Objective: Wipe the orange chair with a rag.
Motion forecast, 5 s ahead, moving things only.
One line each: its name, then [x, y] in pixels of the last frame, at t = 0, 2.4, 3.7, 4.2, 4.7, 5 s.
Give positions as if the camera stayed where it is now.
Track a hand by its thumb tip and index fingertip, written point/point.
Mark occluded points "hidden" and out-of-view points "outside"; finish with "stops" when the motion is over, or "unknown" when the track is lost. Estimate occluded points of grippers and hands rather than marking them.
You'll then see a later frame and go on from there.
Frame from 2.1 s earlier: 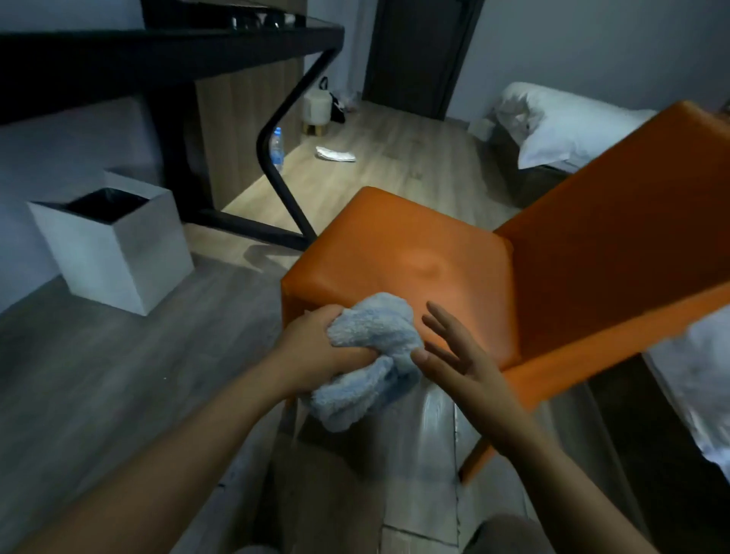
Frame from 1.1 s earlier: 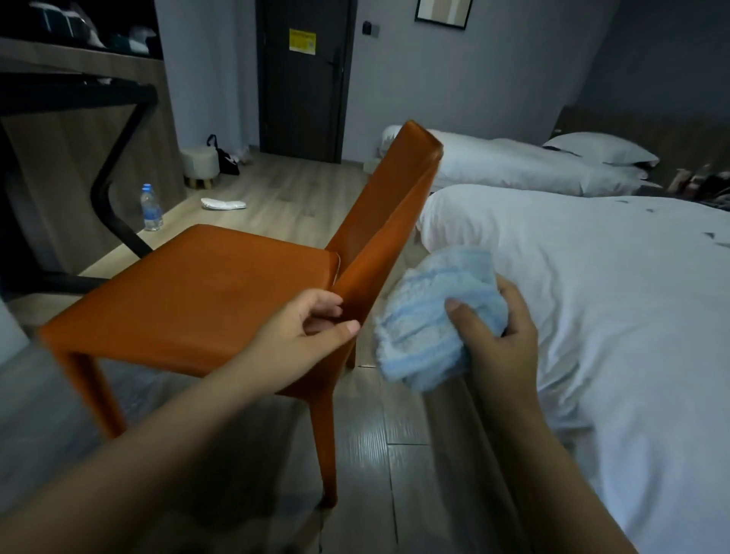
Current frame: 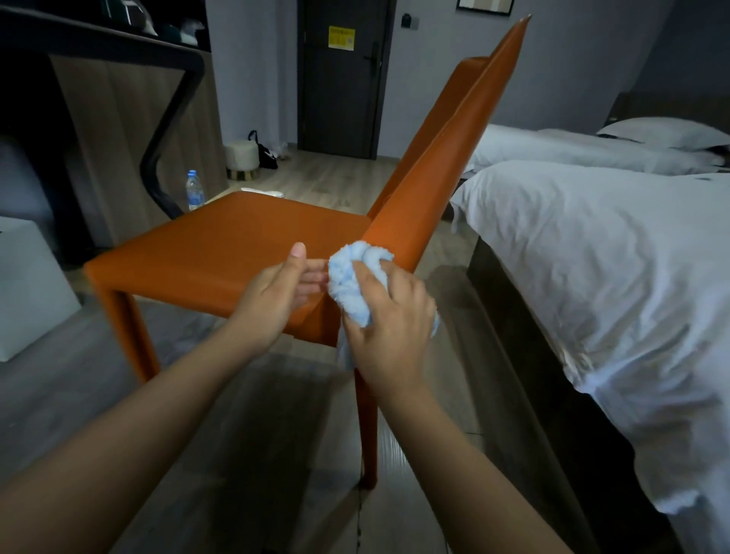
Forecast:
light blue rag: [365, 286] [487, 247] [409, 294] [516, 228] outside hidden
left hand: [300, 242]/[331, 256] [460, 229]/[425, 163] [469, 189]/[451, 130] [467, 176]/[450, 129] outside outside
right hand: [345, 303]/[363, 261] [516, 218]/[519, 199] [412, 273]/[414, 268] unknown

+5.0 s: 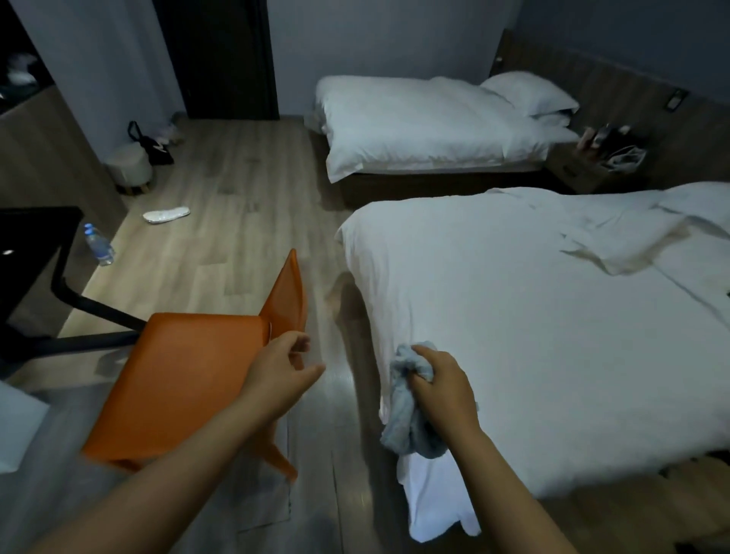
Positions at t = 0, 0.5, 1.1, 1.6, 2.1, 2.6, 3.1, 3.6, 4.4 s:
light blue rag: [409, 403] [394, 284] [359, 174] [296, 134] [211, 133] [217, 169] [294, 189] [293, 220] [293, 252]
left hand: [324, 362]/[312, 334] [324, 275]/[315, 260] [318, 185]/[309, 182] [261, 157]/[253, 155] [196, 162]/[186, 166] [239, 195]/[239, 206] [299, 186]/[295, 198] [300, 222]/[300, 225] [290, 246]/[304, 252]
right hand: [411, 361]/[402, 364] [394, 256]/[383, 256] [353, 155]/[344, 152] [287, 121]/[279, 121] [195, 120]/[182, 122] [204, 167]/[198, 174] [291, 191]/[292, 196] [265, 219]/[263, 226] [262, 271]/[262, 276]

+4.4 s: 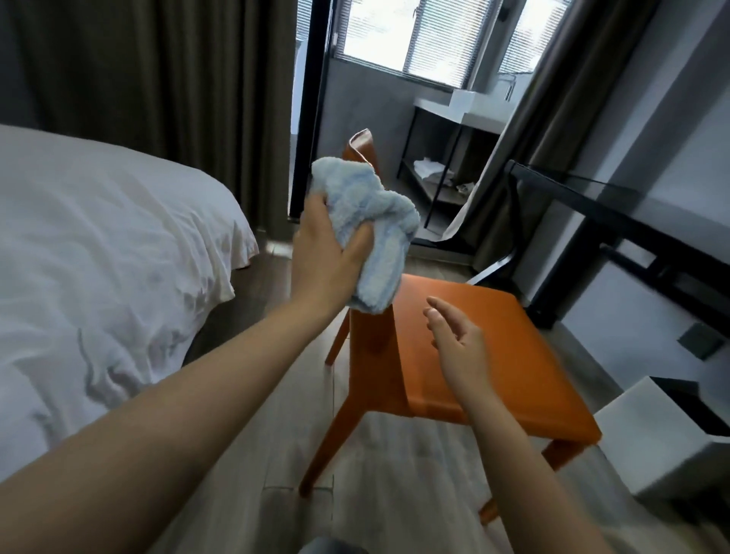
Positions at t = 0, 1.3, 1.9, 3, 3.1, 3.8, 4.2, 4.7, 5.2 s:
light blue rag: [367, 228] [326, 367] [343, 215] [311, 319] [309, 277] [334, 207] [337, 261] [335, 329] [304, 326]
left hand: [377, 219]/[341, 195] [335, 354]/[310, 343] [336, 196]/[327, 186] [308, 300]/[296, 307] [308, 256]/[295, 264] [335, 186]/[320, 182] [337, 241]/[331, 242] [335, 310]/[318, 307] [306, 305]/[298, 304]
right hand: [431, 310]/[426, 293] [387, 303]/[395, 278] [382, 269]/[386, 247] [383, 269]/[385, 248] [383, 269]/[386, 249] [386, 274]/[383, 264] [384, 275]/[382, 272] [385, 273]/[384, 261] [398, 306]/[402, 282]

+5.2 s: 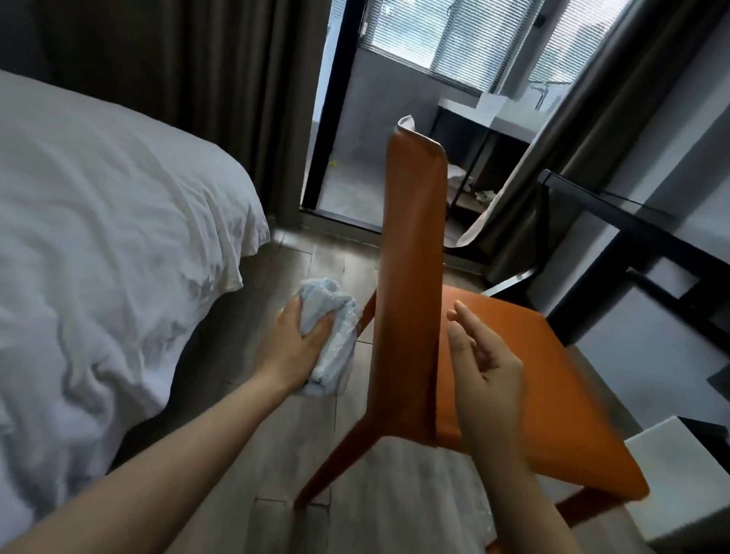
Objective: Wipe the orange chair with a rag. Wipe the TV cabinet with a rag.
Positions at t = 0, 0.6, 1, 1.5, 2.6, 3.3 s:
light blue rag: [328, 334] outside hidden hidden hidden outside
left hand: [333, 309]/[323, 306] [718, 136]/[672, 152] unknown
right hand: [460, 327]/[460, 296] outside unknown

